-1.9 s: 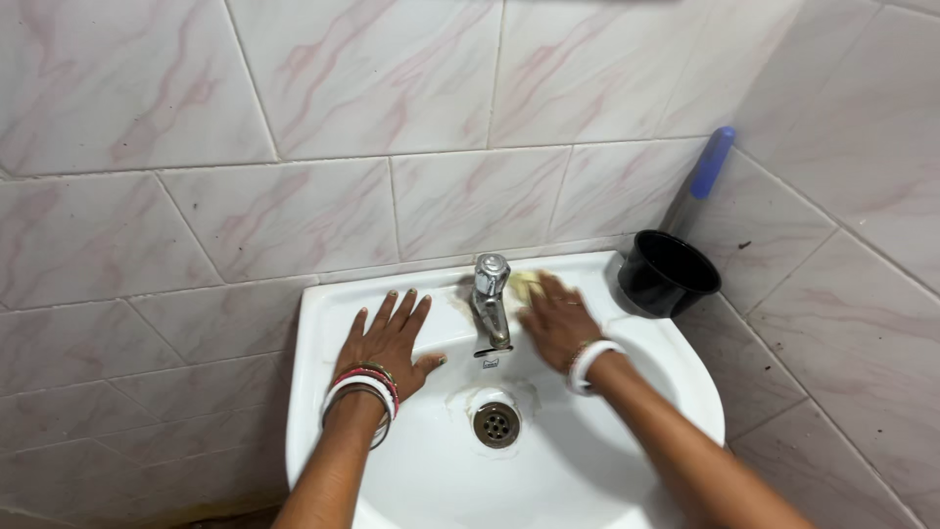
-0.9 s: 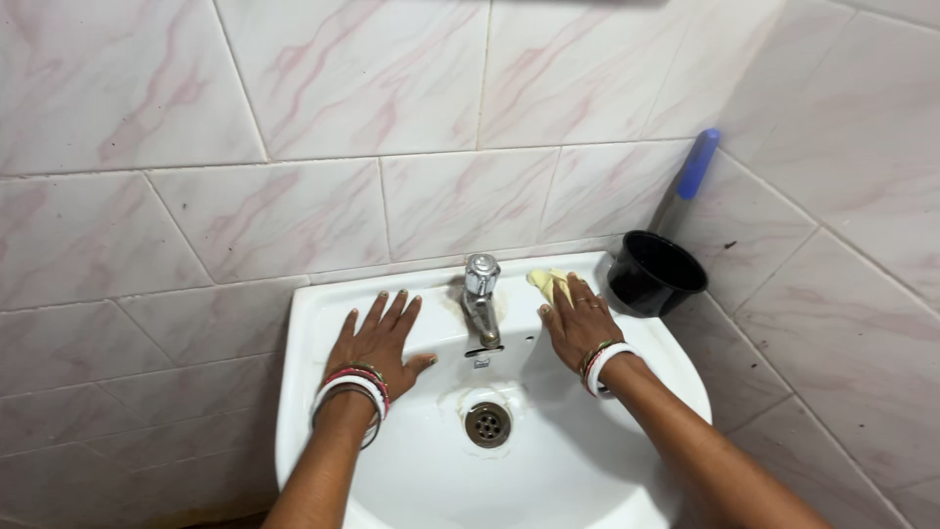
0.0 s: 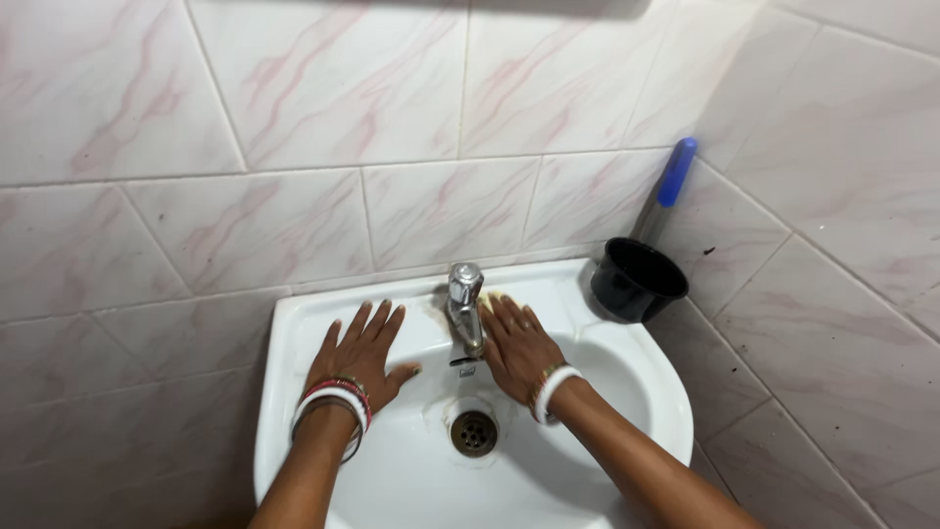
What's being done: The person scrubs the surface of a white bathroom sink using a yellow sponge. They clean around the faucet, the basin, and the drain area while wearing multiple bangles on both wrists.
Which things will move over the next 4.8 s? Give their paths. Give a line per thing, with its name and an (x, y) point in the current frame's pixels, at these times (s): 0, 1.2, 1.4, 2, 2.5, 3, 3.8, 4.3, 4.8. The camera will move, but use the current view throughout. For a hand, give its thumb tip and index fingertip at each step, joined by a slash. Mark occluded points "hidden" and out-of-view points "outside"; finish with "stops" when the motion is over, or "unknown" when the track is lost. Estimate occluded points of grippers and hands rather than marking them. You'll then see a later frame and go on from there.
yellow sponge cloth: (492, 306) (540, 316) (514, 316) (519, 311) (533, 299) (575, 333) (588, 372) (584, 371) (564, 413)
left hand: (419, 366)/(400, 307) (378, 398)/(400, 336) (376, 404)/(403, 339) (374, 408)/(393, 339) (372, 402)/(393, 334) (375, 404)/(393, 335) (389, 434)/(384, 345) (390, 434)/(384, 343) (377, 440)/(370, 350)
right hand: (485, 341)/(485, 303) (555, 356)/(530, 311) (538, 356)/(507, 315) (531, 347)/(509, 306) (535, 344)/(524, 298) (589, 384)/(561, 337) (590, 424)/(572, 393) (584, 420)/(568, 382) (566, 438)/(564, 413)

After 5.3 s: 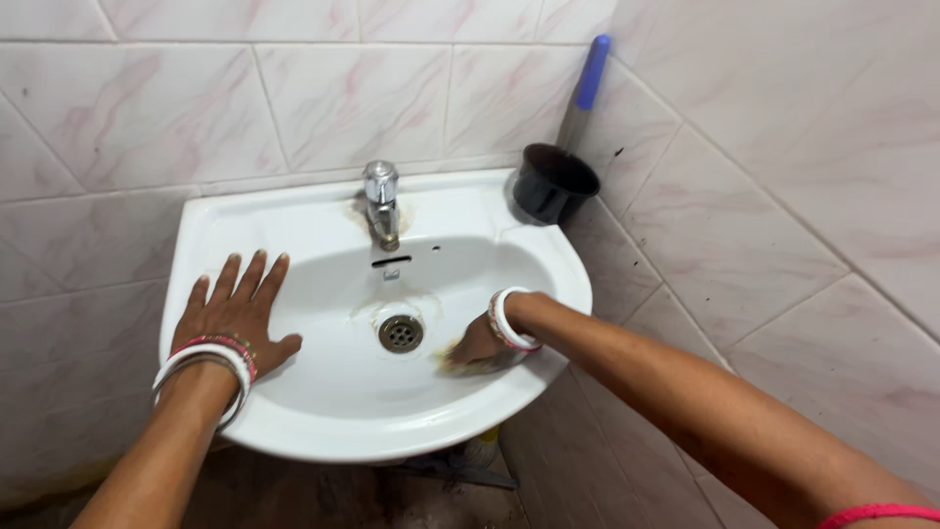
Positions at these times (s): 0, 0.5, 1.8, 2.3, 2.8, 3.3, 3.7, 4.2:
yellow sponge cloth: (452, 357) (426, 377) (462, 327) (480, 330) (446, 222) (431, 220) (452, 212) (454, 205)
left hand: (297, 341)/(283, 257) (294, 341)/(280, 256) (294, 341)/(282, 261) (294, 340)/(280, 260) (293, 344)/(281, 262) (304, 333)/(292, 254) (319, 329)/(298, 246) (325, 324)/(299, 244)
right hand: (452, 363)/(466, 358) (436, 381)/(433, 373) (474, 355)/(466, 347) (488, 331)/(482, 333) (445, 244)/(428, 214) (435, 286)/(412, 220) (444, 279)/(433, 209) (451, 272)/(438, 203)

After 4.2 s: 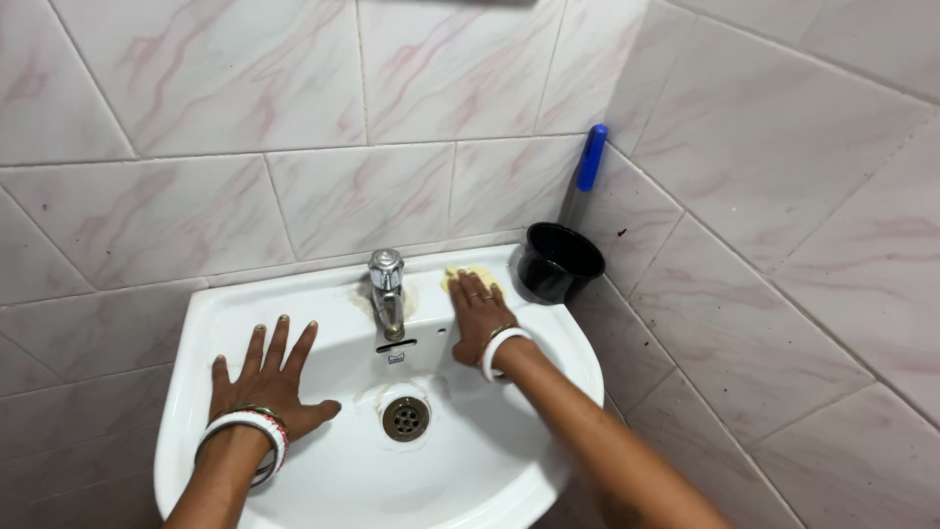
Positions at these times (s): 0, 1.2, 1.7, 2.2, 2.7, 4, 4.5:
yellow sponge cloth: (467, 281) (448, 288) (471, 281) (460, 280) (466, 278) (436, 297) (448, 285)
right hand: (465, 349)/(451, 278) (443, 355)/(433, 287) (468, 343)/(457, 278) (459, 341)/(443, 275) (470, 339)/(453, 275) (434, 375)/(421, 299) (445, 352)/(433, 284)

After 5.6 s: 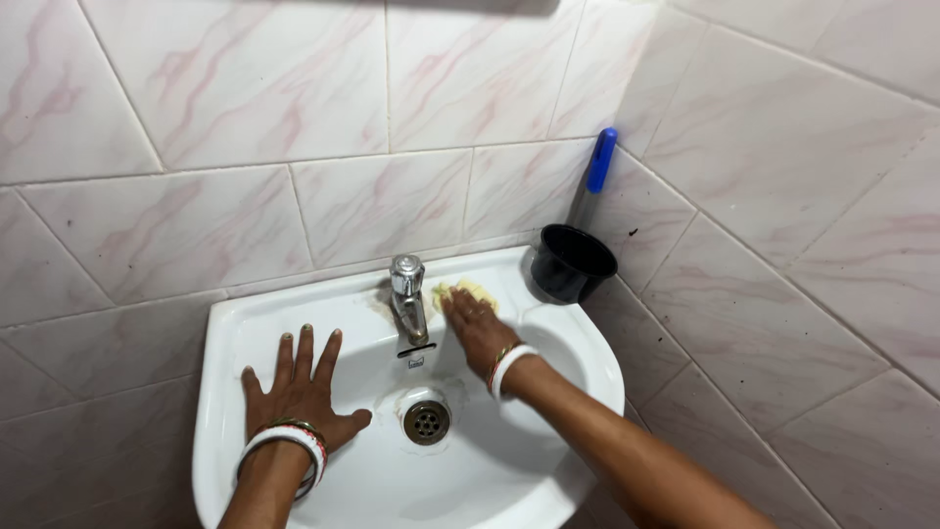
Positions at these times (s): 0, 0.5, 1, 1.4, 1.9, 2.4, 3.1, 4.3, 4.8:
yellow sponge cloth: (463, 297) (449, 268) (331, 317) (337, 342) (310, 325) (327, 319) (328, 319) (261, 372) (265, 371)
left hand: (370, 419)/(338, 334) (364, 389)/(301, 314) (332, 396)/(286, 315) (339, 374)/(311, 312) (346, 339)/(326, 302) (364, 339)/(360, 303) (374, 337)/(366, 301) (316, 389)/(285, 347) (325, 386)/(287, 346)
right hand: (481, 331)/(442, 291) (493, 323)/(449, 269) (337, 397)/(301, 332) (380, 367)/(352, 329) (387, 280)/(391, 260) (375, 276)/(381, 267) stops

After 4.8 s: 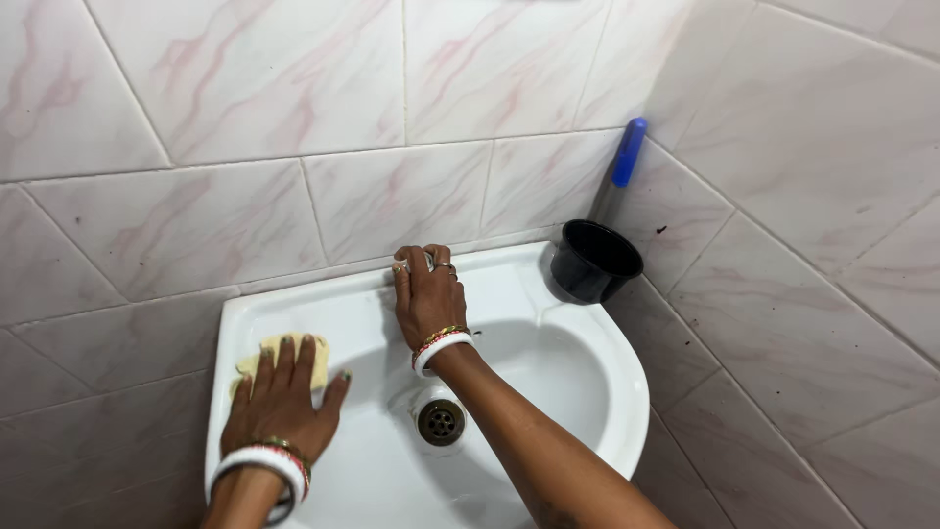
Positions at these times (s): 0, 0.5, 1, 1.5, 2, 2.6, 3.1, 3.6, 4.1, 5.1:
yellow sponge cloth: (282, 361) (286, 338) (287, 325) (293, 352) (285, 372) (285, 356) (286, 330) (281, 337) (286, 366) (282, 326)
left hand: (341, 378)/(304, 336) (347, 352)/(306, 314) (343, 341)/(311, 304) (346, 372)/(315, 331) (347, 389)/(307, 346) (342, 374)/(305, 333) (344, 344)/(305, 309) (339, 350)/(298, 314) (356, 388)/(308, 343) (347, 338)/(299, 303)

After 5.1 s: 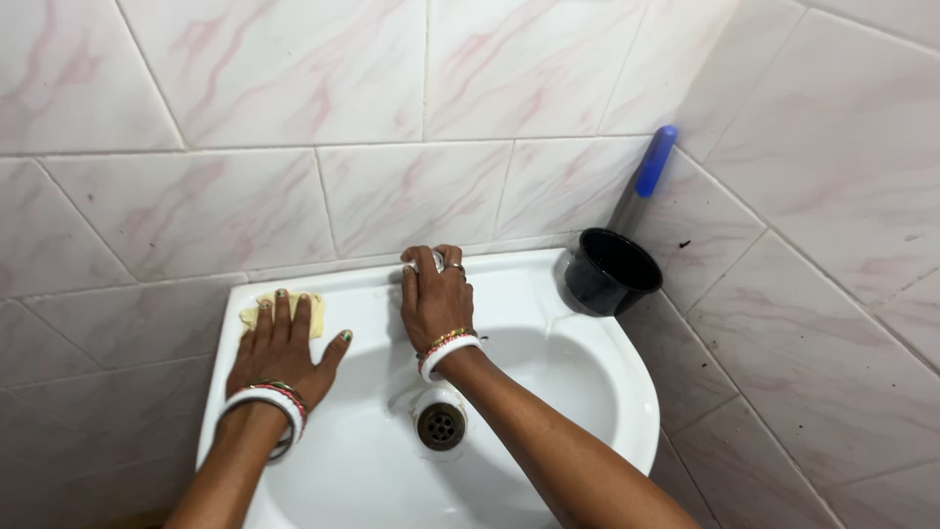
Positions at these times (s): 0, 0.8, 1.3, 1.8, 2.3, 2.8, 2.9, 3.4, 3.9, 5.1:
yellow sponge cloth: (284, 316) (304, 333) (318, 313) (302, 333) (306, 360) (305, 348) (294, 366) (284, 329) (280, 321) (281, 331)
left hand: (348, 334)/(303, 294) (369, 355)/(334, 311) (376, 331)/(351, 294) (361, 353)/(339, 311) (369, 392)/(341, 335) (369, 375)/(340, 326) (355, 394)/(324, 345) (351, 351)/(308, 310) (348, 345)/(303, 303) (342, 356)/(301, 313)

